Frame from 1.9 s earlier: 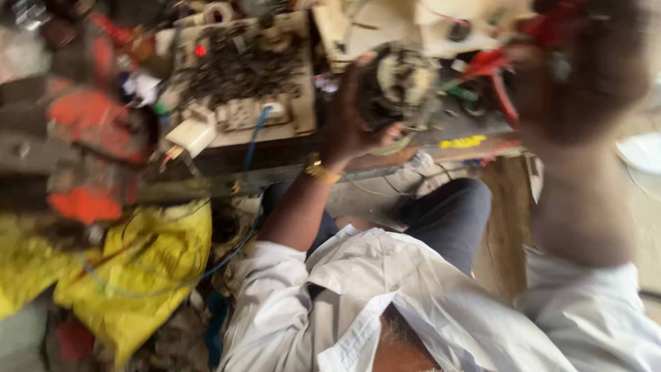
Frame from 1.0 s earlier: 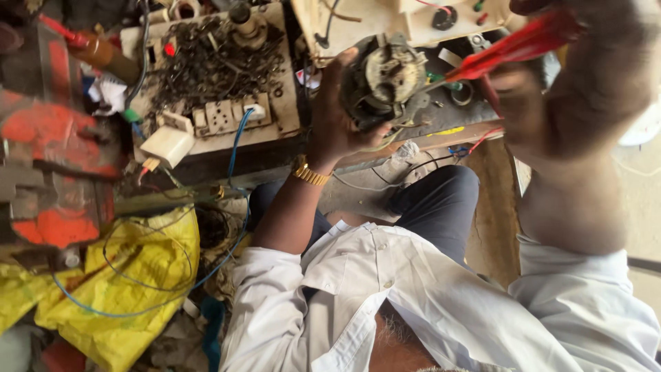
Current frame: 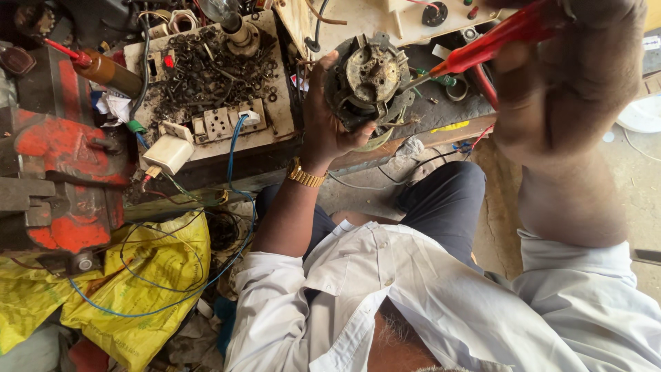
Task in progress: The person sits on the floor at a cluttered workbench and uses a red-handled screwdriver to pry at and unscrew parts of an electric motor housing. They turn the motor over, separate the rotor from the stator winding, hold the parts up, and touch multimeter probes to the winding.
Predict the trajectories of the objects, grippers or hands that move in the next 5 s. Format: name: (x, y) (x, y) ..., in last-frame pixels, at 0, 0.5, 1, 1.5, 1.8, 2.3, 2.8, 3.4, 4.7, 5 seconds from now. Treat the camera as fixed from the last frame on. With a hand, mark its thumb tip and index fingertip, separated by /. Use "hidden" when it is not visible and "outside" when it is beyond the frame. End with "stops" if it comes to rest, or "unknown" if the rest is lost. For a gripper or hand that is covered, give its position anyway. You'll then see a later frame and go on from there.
red-handled screwdriver: (480, 49) (481, 47) (482, 40) (483, 43) (486, 42) (487, 41) (496, 41) (501, 40) (509, 40) (518, 42)
right hand: (495, 50)/(541, 1) (513, 45)/outside (517, 48)/outside (520, 51)/outside (515, 45)/outside (514, 47)/outside (529, 50)/outside (530, 47)/outside (556, 42)/outside (534, 50)/outside

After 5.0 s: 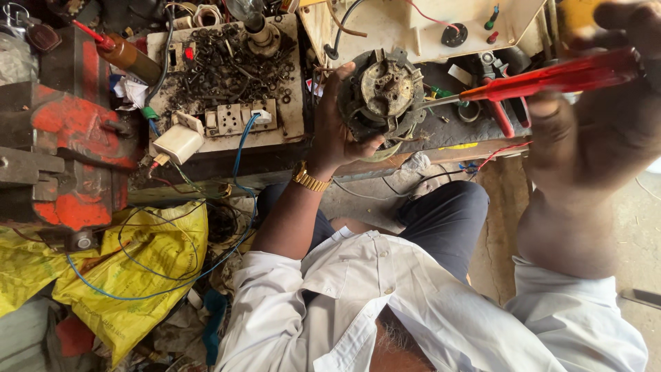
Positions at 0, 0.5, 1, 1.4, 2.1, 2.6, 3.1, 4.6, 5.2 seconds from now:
red-handled screwdriver: (527, 83) (527, 89) (525, 99) (443, 96) (441, 115) stops
left hand: (381, 141)/(348, 65) (381, 143)/(348, 69) (373, 145)/(338, 70) (376, 140)/(342, 66) (383, 141)/(351, 64) (386, 139)/(353, 61) (387, 140)/(361, 67) (380, 139)/(355, 72) (389, 137)/(359, 65)
right hand: (542, 92)/(619, 33) (536, 103)/(644, 33) (564, 111)/(583, 107) (459, 118)/(462, 112) (417, 133)/(439, 99) (410, 116)/(426, 94) (409, 115)/(421, 99) (406, 122)/(418, 105) (412, 111)/(422, 103)

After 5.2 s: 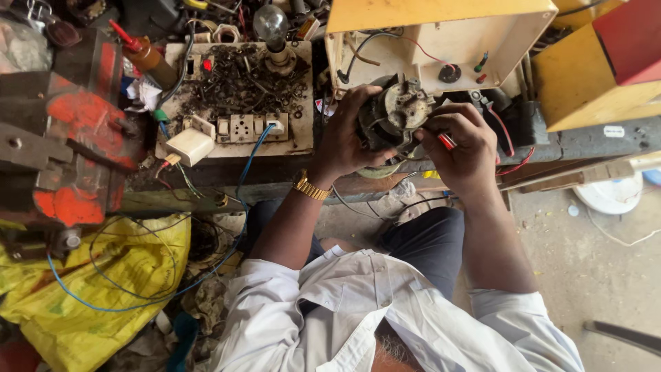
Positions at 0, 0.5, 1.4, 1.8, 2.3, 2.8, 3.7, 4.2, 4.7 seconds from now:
motor rotor with metal end cover: (403, 109) (411, 101) (412, 109) (417, 104) (412, 113) (393, 115) (401, 113) (397, 111) (396, 110)
motor stator with winding and base: (381, 145) (382, 130) (381, 135) (387, 126) (384, 145) (380, 156) stops
left hand: (398, 155)/(377, 89) (407, 147)/(381, 79) (407, 154)/(381, 86) (409, 152)/(386, 85) (405, 151)/(383, 83) (389, 159)/(371, 91) (400, 155)/(358, 70) (396, 159)/(352, 78) (394, 156)/(358, 82)
right hand: (420, 133)/(430, 126) (432, 127)/(439, 120) (434, 127)/(451, 119) (459, 191)/(472, 191) (311, 188)/(303, 181) (307, 197)/(299, 184) (388, 150)/(446, 68) (393, 162)/(434, 118) (391, 158)/(419, 125)

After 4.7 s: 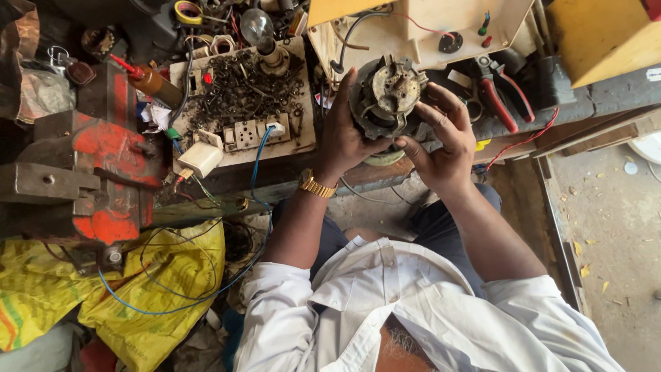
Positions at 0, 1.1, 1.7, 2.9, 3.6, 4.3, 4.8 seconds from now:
motor rotor with metal end cover: (391, 91) (393, 94) (404, 83) stops
motor stator with winding and base: (380, 138) (382, 137) (387, 126) (387, 129) (387, 129) (379, 121) (381, 117)
red-handled pliers: (500, 91) (500, 91) (500, 93) (461, 193) (496, 117) (487, 91) (487, 91)
left hand: (398, 138)/(349, 68) (401, 140)/(376, 88) (408, 132)/(372, 73) (404, 134)/(376, 74) (404, 134)/(376, 77) (409, 133)/(375, 62) (409, 131)/(372, 63)
right hand: (392, 142)/(416, 103) (422, 120)/(468, 58) (498, 128)/(527, 95) (480, 206)/(458, 169) (504, 144)/(511, 105) (392, 107)/(412, 42) (398, 100)/(423, 40)

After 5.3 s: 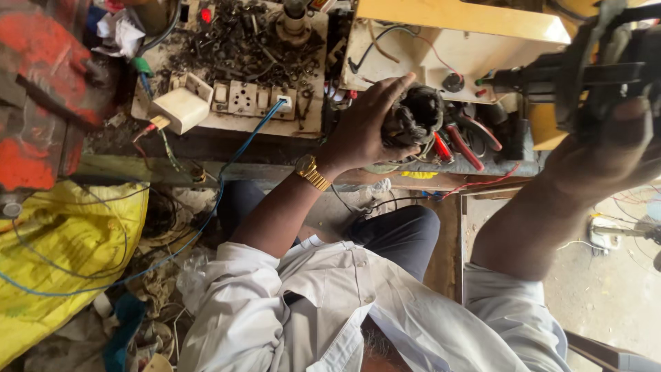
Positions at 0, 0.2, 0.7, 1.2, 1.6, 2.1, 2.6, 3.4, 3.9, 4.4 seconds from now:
motor rotor with metal end cover: (584, 79) (567, 111) (488, 135) (474, 139) (475, 139) (476, 139) (459, 144) stops
motor stator with winding and base: (412, 119) (411, 120) (408, 122) (409, 120) (415, 117) (420, 109) (413, 127) (430, 127) (434, 125) (436, 125)
left hand: (417, 154)/(409, 74) (416, 154)/(406, 75) (405, 153)/(395, 79) (396, 156)/(389, 85) (402, 162)/(397, 84) (409, 171)/(409, 86) (401, 169)/(394, 96) (430, 138)/(423, 113) (428, 139)/(425, 117) (429, 140)/(425, 120)
right hand: (591, 108)/(616, 69) (578, 130)/(614, 90) (497, 142)/(523, 118) (476, 156)/(498, 131) (479, 156)/(498, 133) (484, 157)/(502, 131) (466, 161)/(485, 133) (461, 151)/(481, 127) stops

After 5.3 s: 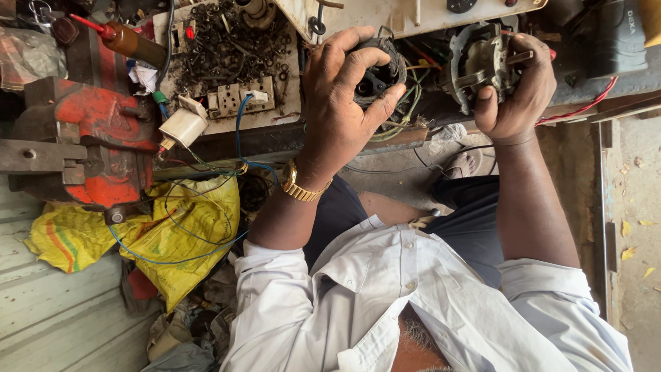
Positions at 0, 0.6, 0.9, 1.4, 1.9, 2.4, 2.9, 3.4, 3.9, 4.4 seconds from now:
motor rotor with metal end cover: (482, 66) (483, 62) (478, 67) (481, 65) (512, 168) (428, 205) (417, 216) (417, 211) (416, 208) (412, 212)
motor stator with winding and base: (378, 74) (367, 81) (366, 82) (366, 82) (369, 124) stops
left hand: (401, 88)/(383, 62) (378, 142)/(310, 74) (380, 134)/(315, 72) (385, 119)/(324, 63) (393, 222)/(374, 184) (400, 221)/(400, 182) (397, 234)/(402, 200) (394, 225)/(399, 187) (397, 222)/(399, 186) (394, 228)/(397, 200)
right hand: (482, 86)/(520, 36) (481, 81)/(520, 33) (479, 83)/(519, 35) (495, 76)/(531, 27) (564, 182)/(542, 146) (447, 238)/(469, 191) (421, 253)/(443, 199) (419, 247)/(438, 195) (423, 244)/(434, 194) (425, 246)/(424, 194)

